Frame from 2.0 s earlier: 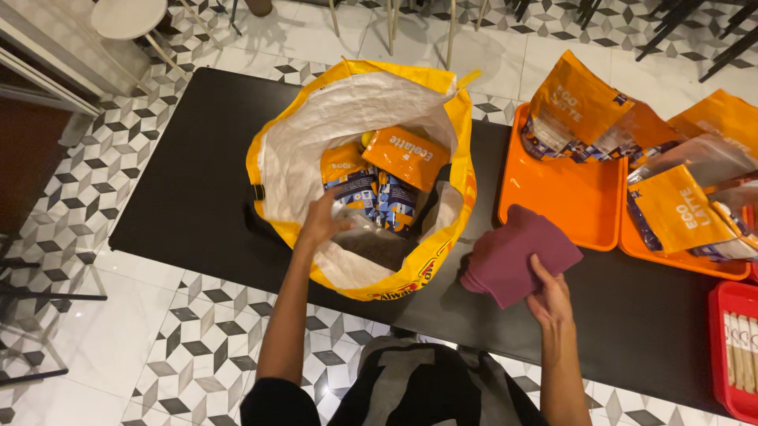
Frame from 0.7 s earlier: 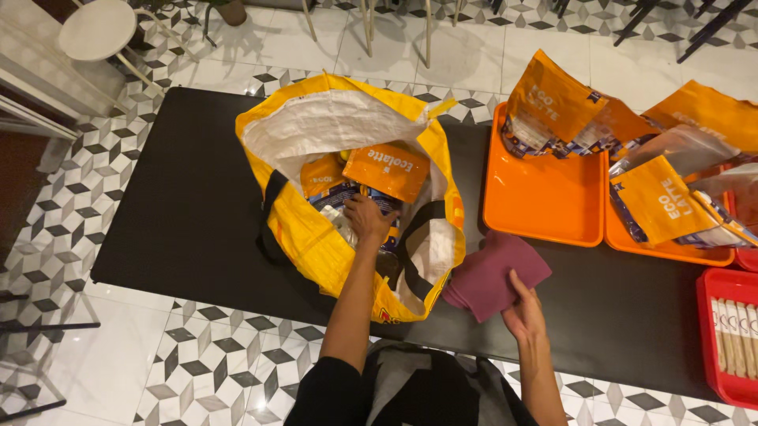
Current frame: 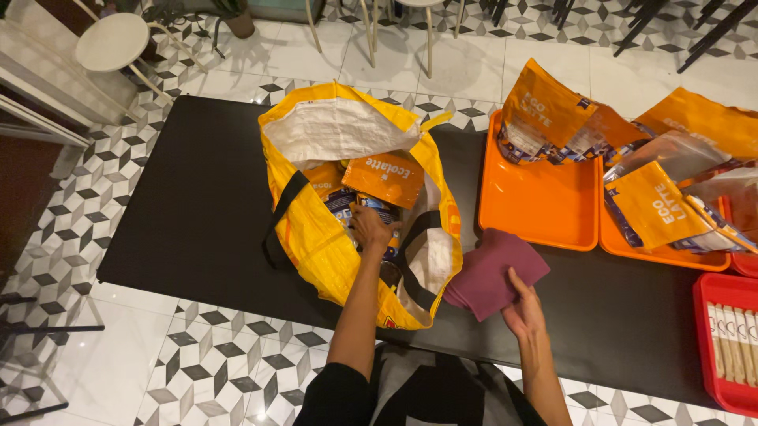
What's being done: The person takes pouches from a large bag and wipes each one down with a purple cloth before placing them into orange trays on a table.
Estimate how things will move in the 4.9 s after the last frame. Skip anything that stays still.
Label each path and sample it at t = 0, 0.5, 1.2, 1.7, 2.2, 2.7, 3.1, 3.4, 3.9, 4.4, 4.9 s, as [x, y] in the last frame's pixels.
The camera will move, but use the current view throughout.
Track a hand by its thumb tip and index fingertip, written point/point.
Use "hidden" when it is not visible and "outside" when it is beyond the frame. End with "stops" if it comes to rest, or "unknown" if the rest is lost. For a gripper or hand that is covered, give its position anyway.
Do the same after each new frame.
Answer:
purple cloth: [495, 273] [503, 271] [516, 268] [541, 254] [633, 268] [656, 281] [665, 290] [662, 272] [668, 257] [673, 222] [630, 245]
large orange and blue Ecolatte pouch: [335, 199] [336, 197] [310, 163] [411, 169] [590, 216] [631, 226] [623, 212] [617, 208] [558, 177] [540, 166] [534, 160]
left hand: [398, 225]/[355, 208] [391, 223]/[363, 211] [352, 184]/[317, 185] [444, 227]/[401, 191] [612, 265]/[579, 222] [622, 255]/[594, 220] [654, 290]/[627, 254] [638, 273]/[613, 240] [599, 243]/[562, 206] stops
right hand: [514, 272]/[510, 260] [524, 269]/[517, 257] [534, 268]/[525, 254] [568, 259]/[554, 238] [632, 285]/[589, 253] [660, 282]/[622, 259] [687, 265]/[652, 250] [674, 254]/[655, 254] [698, 266]/[689, 242] [626, 254]/[650, 222] [615, 263]/[610, 231]

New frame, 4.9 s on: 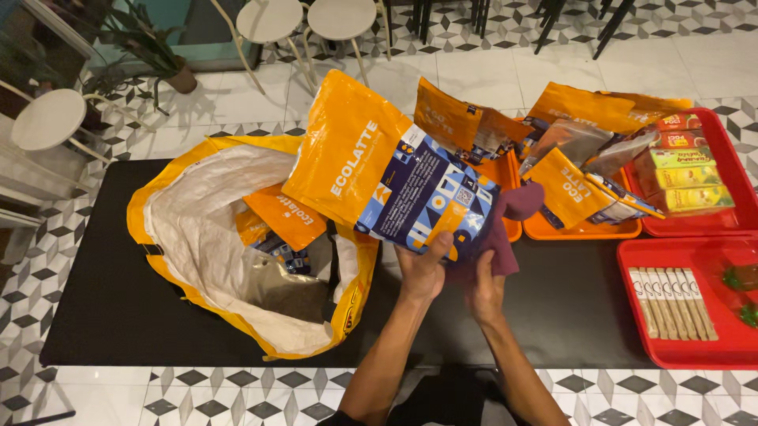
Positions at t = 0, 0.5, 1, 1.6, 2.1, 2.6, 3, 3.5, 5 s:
purple cloth: [501, 232] [525, 207] [587, 186] [604, 175] [569, 161] [579, 169] [561, 205] [535, 231] [528, 243]
large orange and blue Ecolatte pouch: [391, 174] [404, 166] [450, 174] [461, 159] [420, 126] [423, 132] [417, 141] [404, 152] [426, 156]
left hand: [450, 239]/[424, 205] [471, 227]/[437, 195] [521, 229]/[482, 197] [545, 215]/[508, 184] [507, 181]/[461, 149] [504, 205]/[463, 169] [507, 216]/[462, 177] [487, 220]/[441, 184] [490, 218]/[451, 183]
right hand: [489, 250]/[487, 222] [506, 245]/[512, 214] [570, 219]/[568, 179] [579, 210]/[586, 167] [545, 191]/[542, 146] [539, 208]/[556, 156] [527, 225]/[539, 182] [515, 238]/[519, 198] [531, 233]/[530, 201]

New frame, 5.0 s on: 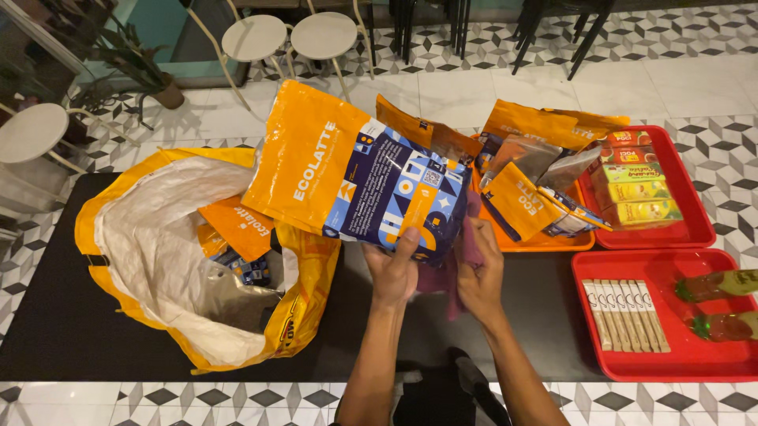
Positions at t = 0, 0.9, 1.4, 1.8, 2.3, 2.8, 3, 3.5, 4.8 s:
purple cloth: [456, 258] [426, 275] [429, 263] [435, 297] [438, 294] [443, 295] [479, 241] [447, 248] [473, 225]
large orange and blue Ecolatte pouch: [355, 174] [321, 175] [315, 178] [325, 173] [331, 173] [319, 179] [318, 185] [344, 190] [347, 197]
left hand: [416, 233]/[383, 199] [388, 225]/[356, 196] [389, 232]/[344, 202] [397, 236]/[372, 204] [408, 235]/[380, 204] [395, 234]/[367, 209] [391, 234]/[361, 210] [401, 229]/[372, 203] [413, 248]/[385, 217]
right hand: [460, 248]/[456, 217] [415, 272]/[410, 265] [416, 270]/[409, 257] [434, 270]/[421, 263] [447, 262]/[441, 245] [462, 252]/[457, 241] [525, 224]/[500, 208] [432, 284]/[445, 239] [461, 249]/[446, 232]

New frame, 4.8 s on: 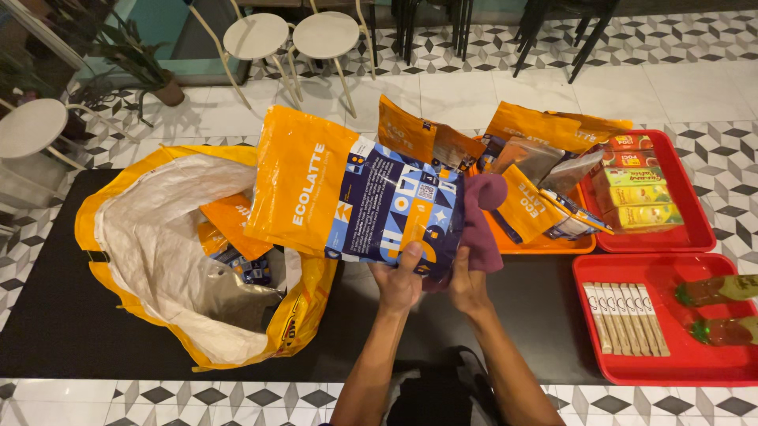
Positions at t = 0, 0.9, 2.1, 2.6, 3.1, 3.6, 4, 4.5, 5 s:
purple cloth: [477, 225] [466, 243] [465, 254] [470, 220] [473, 229] [469, 267] [499, 228] [476, 270] [495, 188]
large orange and blue Ecolatte pouch: [353, 193] [334, 194] [376, 198] [407, 211] [413, 211] [394, 193] [430, 209] [408, 187] [432, 196]
left hand: [418, 245]/[390, 214] [406, 250]/[374, 218] [389, 262]/[392, 235] [413, 274]/[414, 248] [410, 274]/[413, 249] [389, 255]/[393, 230] [416, 272]/[425, 246] [393, 248]/[401, 223] [423, 261]/[425, 231]
right hand: [465, 248]/[450, 231] [461, 265]/[437, 244] [458, 275]/[462, 240] [451, 253]/[458, 215] [462, 254]/[468, 224] [462, 287]/[464, 265] [494, 236]/[494, 218] [469, 286]/[470, 266] [474, 205]/[497, 157]

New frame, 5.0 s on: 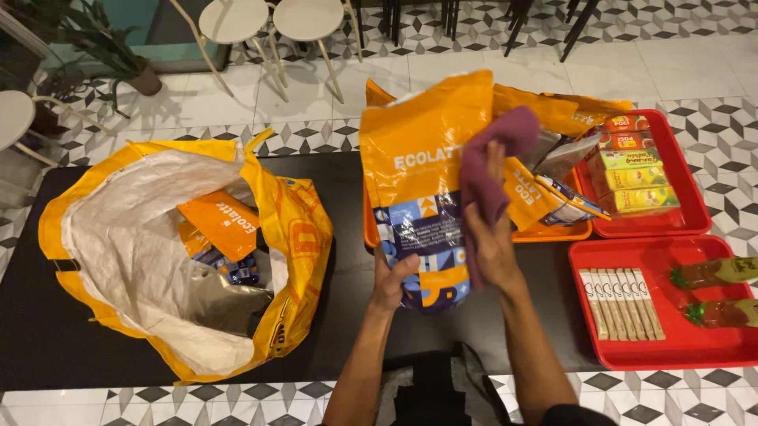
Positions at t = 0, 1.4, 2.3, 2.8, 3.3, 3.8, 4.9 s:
purple cloth: [488, 183] [454, 254] [437, 246] [440, 232] [458, 209] [452, 261] [486, 228]
large orange and blue Ecolatte pouch: [423, 192] [388, 181] [391, 184] [396, 184] [422, 193] [391, 186] [421, 199]
left hand: [415, 260]/[416, 228] [391, 251]/[381, 221] [392, 256]/[391, 233] [395, 258]/[395, 232] [412, 262]/[421, 237] [376, 237]/[402, 220] [383, 243]/[421, 224]
right hand: [466, 202]/[489, 150] [439, 301]/[453, 244] [429, 302]/[416, 251] [427, 275]/[424, 227] [444, 245]/[443, 190] [439, 300]/[435, 254] [484, 228]/[479, 200]

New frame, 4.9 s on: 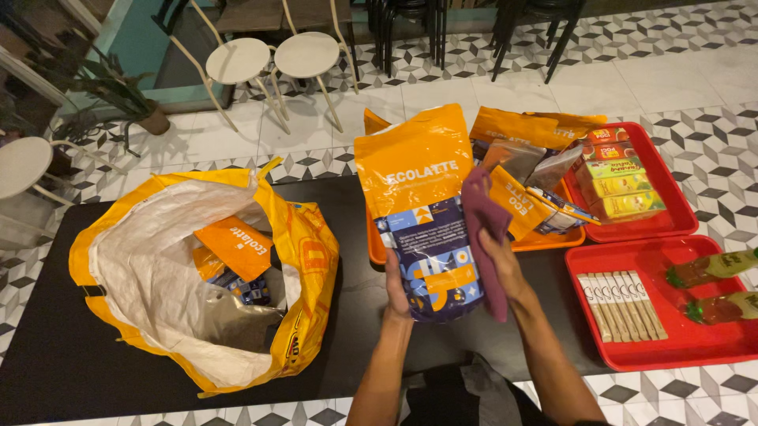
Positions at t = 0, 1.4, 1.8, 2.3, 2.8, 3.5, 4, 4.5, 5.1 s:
purple cloth: [486, 231] [545, 248] [558, 258] [533, 262] [521, 245] [473, 245] [467, 229] [430, 242] [419, 210]
large orange and blue Ecolatte pouch: [422, 207] [508, 212] [505, 211] [503, 193] [483, 192] [452, 184] [443, 176] [396, 190] [395, 156]
left hand: [388, 251]/[423, 231] [474, 251]/[492, 258] [467, 249]/[471, 263] [452, 236]/[492, 237] [449, 236]/[472, 229] [428, 227]/[449, 217] [428, 250]/[434, 227] [382, 235]/[407, 228] [398, 249]/[423, 241]
right hand: [484, 230]/[477, 206] [516, 269]/[539, 220] [511, 280]/[540, 228] [483, 292]/[505, 244] [479, 282]/[500, 230] [449, 291]/[450, 240] [441, 265]/[442, 201] [421, 301]/[417, 251] [396, 258]/[390, 191]

